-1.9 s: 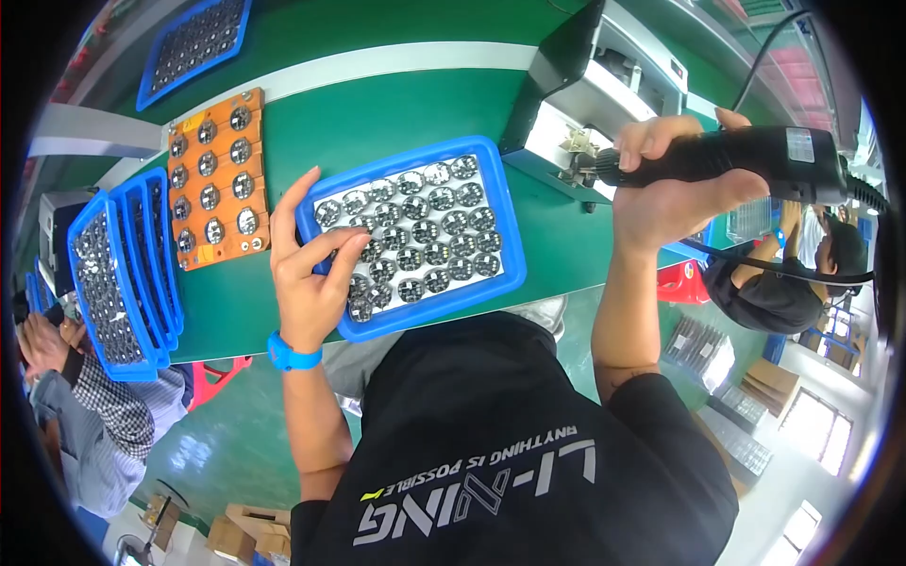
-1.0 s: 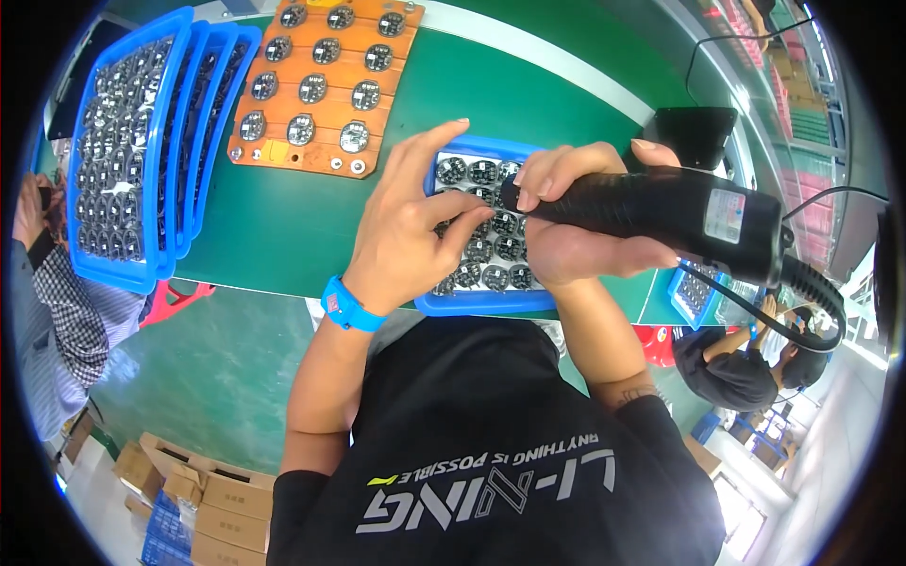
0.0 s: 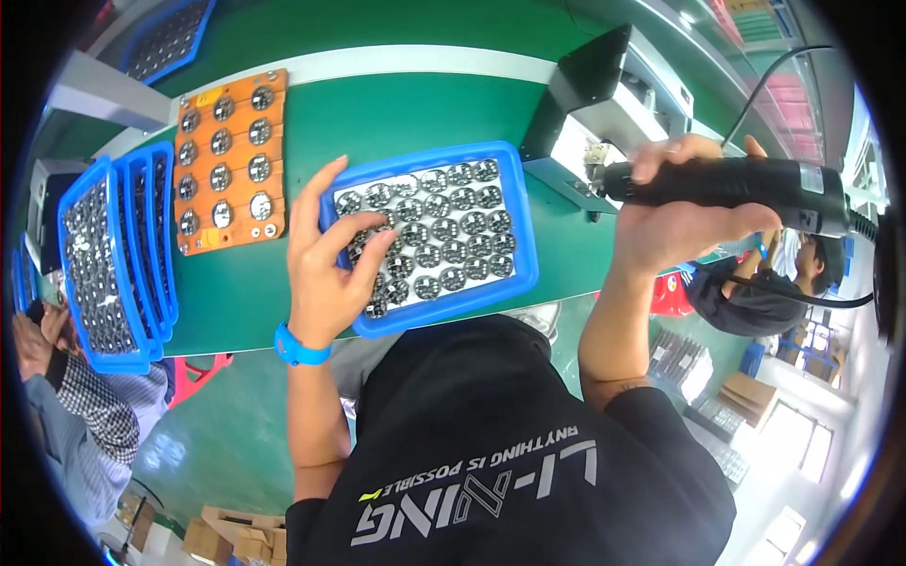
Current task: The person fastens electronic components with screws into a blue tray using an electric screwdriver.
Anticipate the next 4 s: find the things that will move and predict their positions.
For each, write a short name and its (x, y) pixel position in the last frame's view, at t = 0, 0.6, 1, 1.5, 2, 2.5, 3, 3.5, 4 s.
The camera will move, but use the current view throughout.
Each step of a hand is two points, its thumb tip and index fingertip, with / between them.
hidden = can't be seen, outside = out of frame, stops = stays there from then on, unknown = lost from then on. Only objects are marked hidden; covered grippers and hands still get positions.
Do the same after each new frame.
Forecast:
black electric screwdriver: (729, 185) (693, 175) (727, 175) (577, 139) (467, 134) (435, 128) (707, 189) (733, 189) (659, 212)
left hand: (380, 234)/(377, 219) (349, 250)/(368, 216) (346, 252)/(369, 219) (348, 258)/(368, 218) (355, 255)/(369, 220) (379, 235)/(375, 222) (383, 248)/(378, 234) (381, 257)/(380, 251) (391, 261)/(388, 251)
right hand: (777, 236)/(735, 125) (744, 214)/(695, 133) (770, 215)/(730, 134) (662, 190)/(535, 61) (498, 175)/(424, 89) (403, 207)/(379, 115) (763, 270)/(697, 92) (769, 231)/(733, 143) (718, 286)/(648, 133)

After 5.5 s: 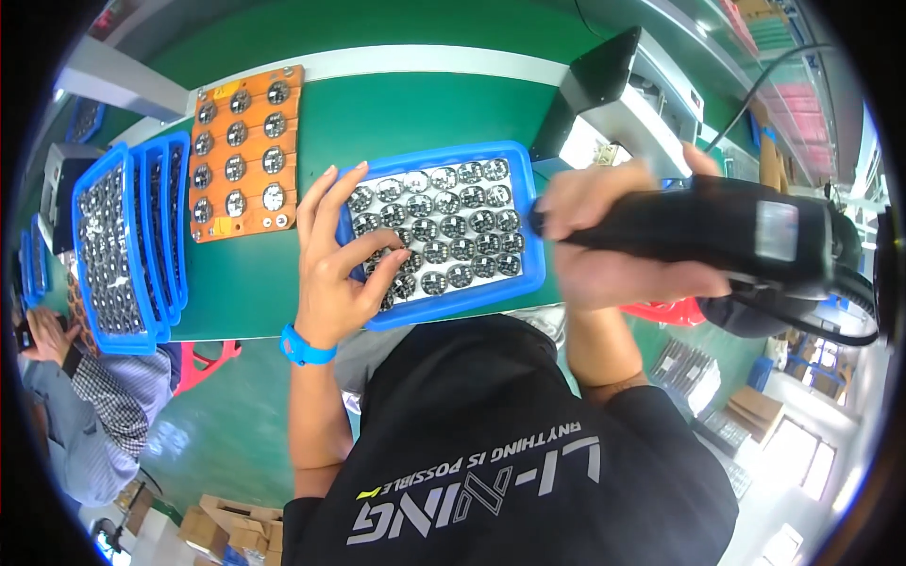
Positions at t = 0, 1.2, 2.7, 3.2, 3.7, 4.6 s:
black electric screwdriver: (694, 229) (497, 169) (741, 188) (708, 173) (539, 259) (518, 244)
left hand: (397, 256)/(392, 246) (382, 266)/(386, 244) (404, 274)/(403, 265) stops
right hand: (726, 312)/(681, 127) (530, 224)/(455, 112) (781, 229)/(739, 132) (755, 212)/(695, 126) (584, 338)/(512, 183) (543, 312)/(477, 168)

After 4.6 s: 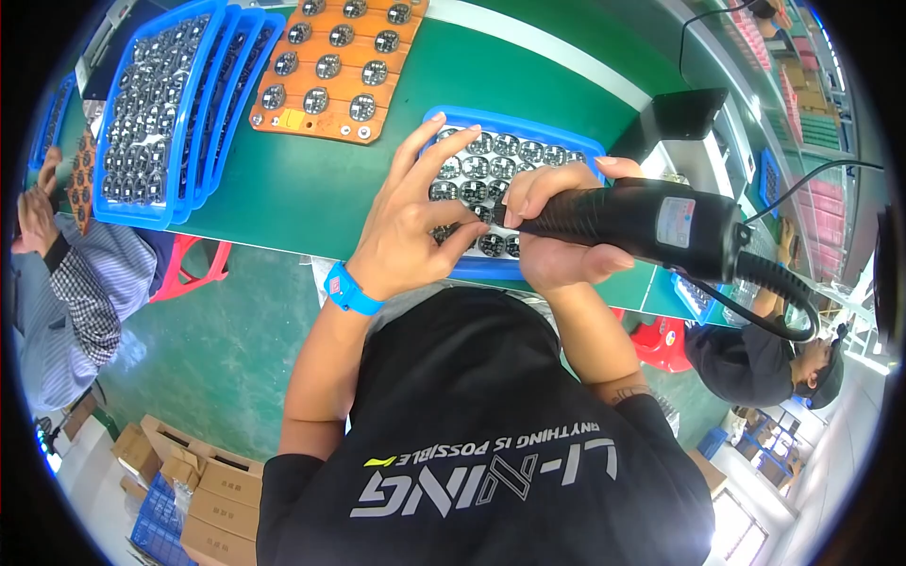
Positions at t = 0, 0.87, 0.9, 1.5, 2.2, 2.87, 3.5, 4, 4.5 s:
black electric screwdriver: (626, 221) (659, 231) (673, 239) (801, 295) (760, 230) (631, 237) (614, 250) (618, 203) (726, 271)
right hand: (638, 283)/(600, 148) (688, 304)/(665, 155) (707, 322)/(700, 166) (812, 361)/(832, 273) (796, 269)/(767, 195) (665, 315)/(634, 167) (638, 335)/(612, 180) (630, 263)/(572, 138) (746, 341)/(744, 207)

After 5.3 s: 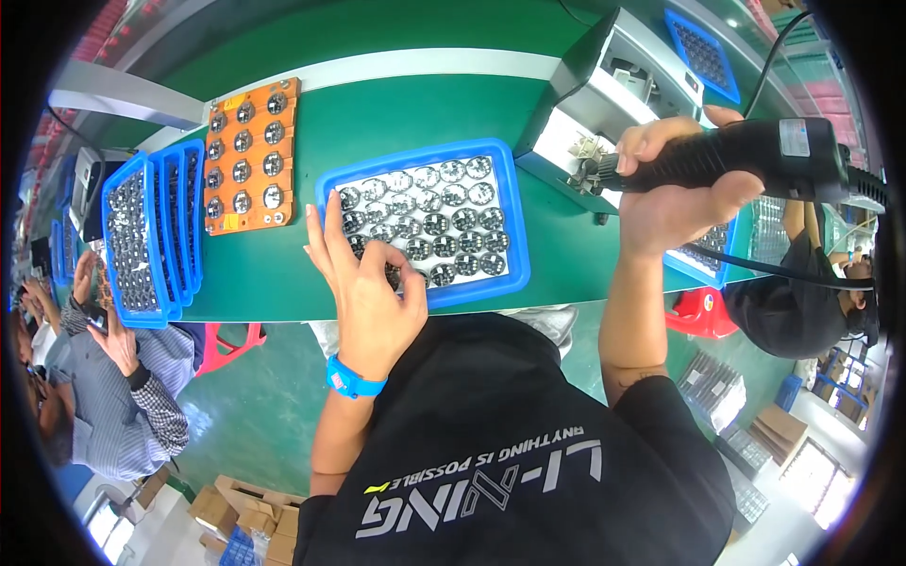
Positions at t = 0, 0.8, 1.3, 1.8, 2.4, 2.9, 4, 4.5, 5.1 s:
black electric screwdriver: (725, 160) (709, 195) (478, 229) (425, 252) (412, 224) (746, 208) (455, 290) (425, 298) (532, 245)
left hand: (397, 267)/(397, 267) (499, 99)/(520, 85) (381, 294)/(372, 266) (393, 295)/(376, 269) (400, 294)/(380, 271) (392, 296)/(386, 289) stops
right hand: (770, 202)/(705, 104) (777, 233)/(699, 126) (563, 293)/(445, 145) (462, 319)/(402, 177) (406, 293)/(379, 169) (797, 286)/(756, 143) (515, 371)/(428, 214) (479, 379)/(390, 238) (579, 335)/(508, 134)

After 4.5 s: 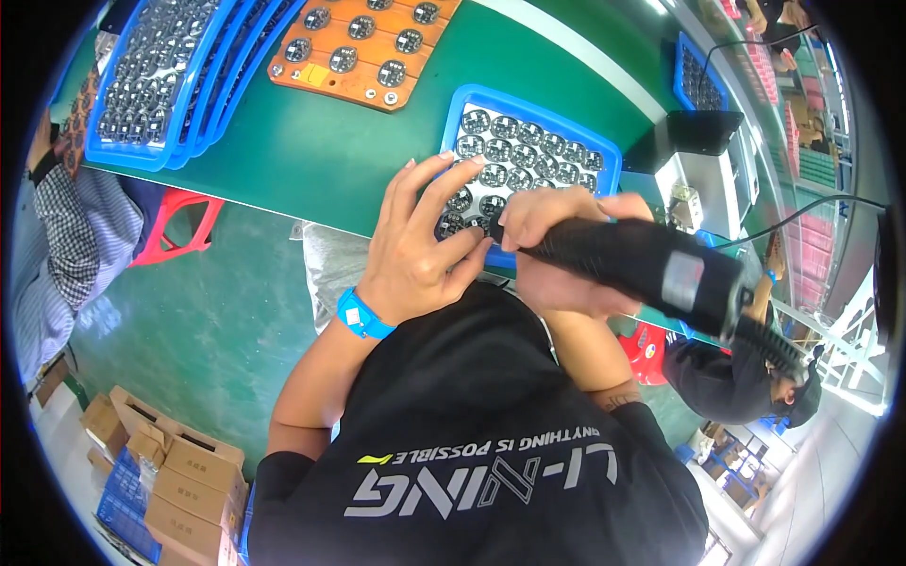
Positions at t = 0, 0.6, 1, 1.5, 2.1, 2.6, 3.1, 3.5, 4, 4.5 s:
black electric screwdriver: (623, 258) (702, 251) (773, 265) (734, 264) (638, 241) (621, 231) (723, 293) (788, 265) (769, 267) (738, 230)
left hand: (480, 245)/(468, 239) (472, 245)/(474, 234) (476, 233)/(485, 222) (464, 255)/(477, 222) (475, 245)/(476, 223) (474, 241)/(469, 228) (474, 185)/(480, 153) (486, 152)/(494, 95) (484, 149)/(491, 99) (475, 147)/(480, 131)
right hand: (640, 343)/(609, 192) (728, 320)/(695, 167) (793, 313)/(785, 233) (760, 332)/(742, 209) (666, 316)/(620, 176) (603, 295)/(570, 167) (727, 367)/(748, 216) (807, 316)/(797, 232) (785, 324)/(784, 239) (774, 288)/(747, 177)

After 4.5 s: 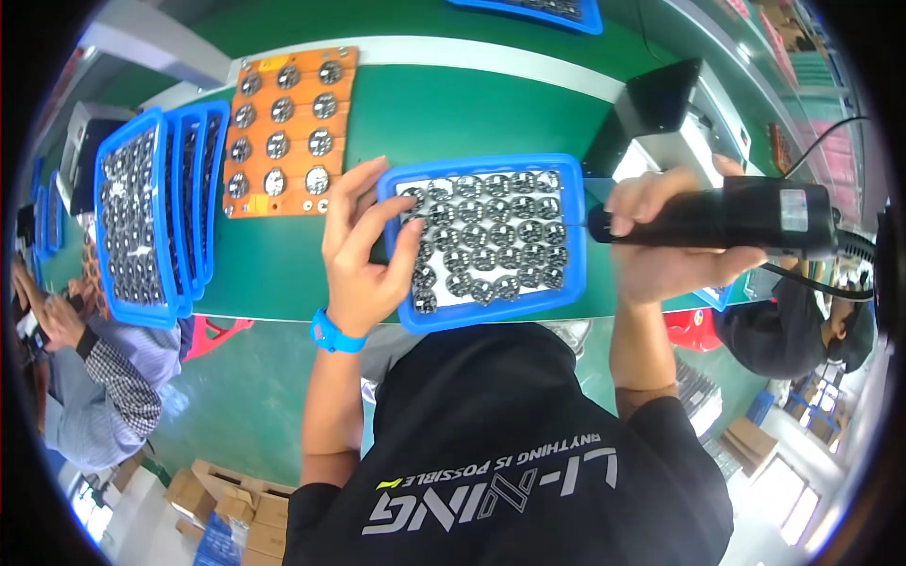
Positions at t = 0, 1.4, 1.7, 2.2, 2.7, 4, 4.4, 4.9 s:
black electric screwdriver: (715, 219) (478, 120) (737, 183) (771, 222) (697, 193) (600, 104) (795, 238) (771, 225)
left hand: (412, 220)/(409, 204) (416, 213)/(412, 203) (409, 213)/(408, 203) (391, 207)/(398, 197) (379, 212)/(395, 200) (386, 216)/(398, 203) (407, 238)/(407, 232) (408, 236)/(406, 232)
right hand: (772, 281)/(714, 145) (477, 189)/(426, 79) (829, 295)/(773, 73) (814, 289)/(780, 173) (784, 283)/(702, 79) (728, 196)/(605, 25) (832, 318)/(814, 186) (811, 293)/(781, 184)

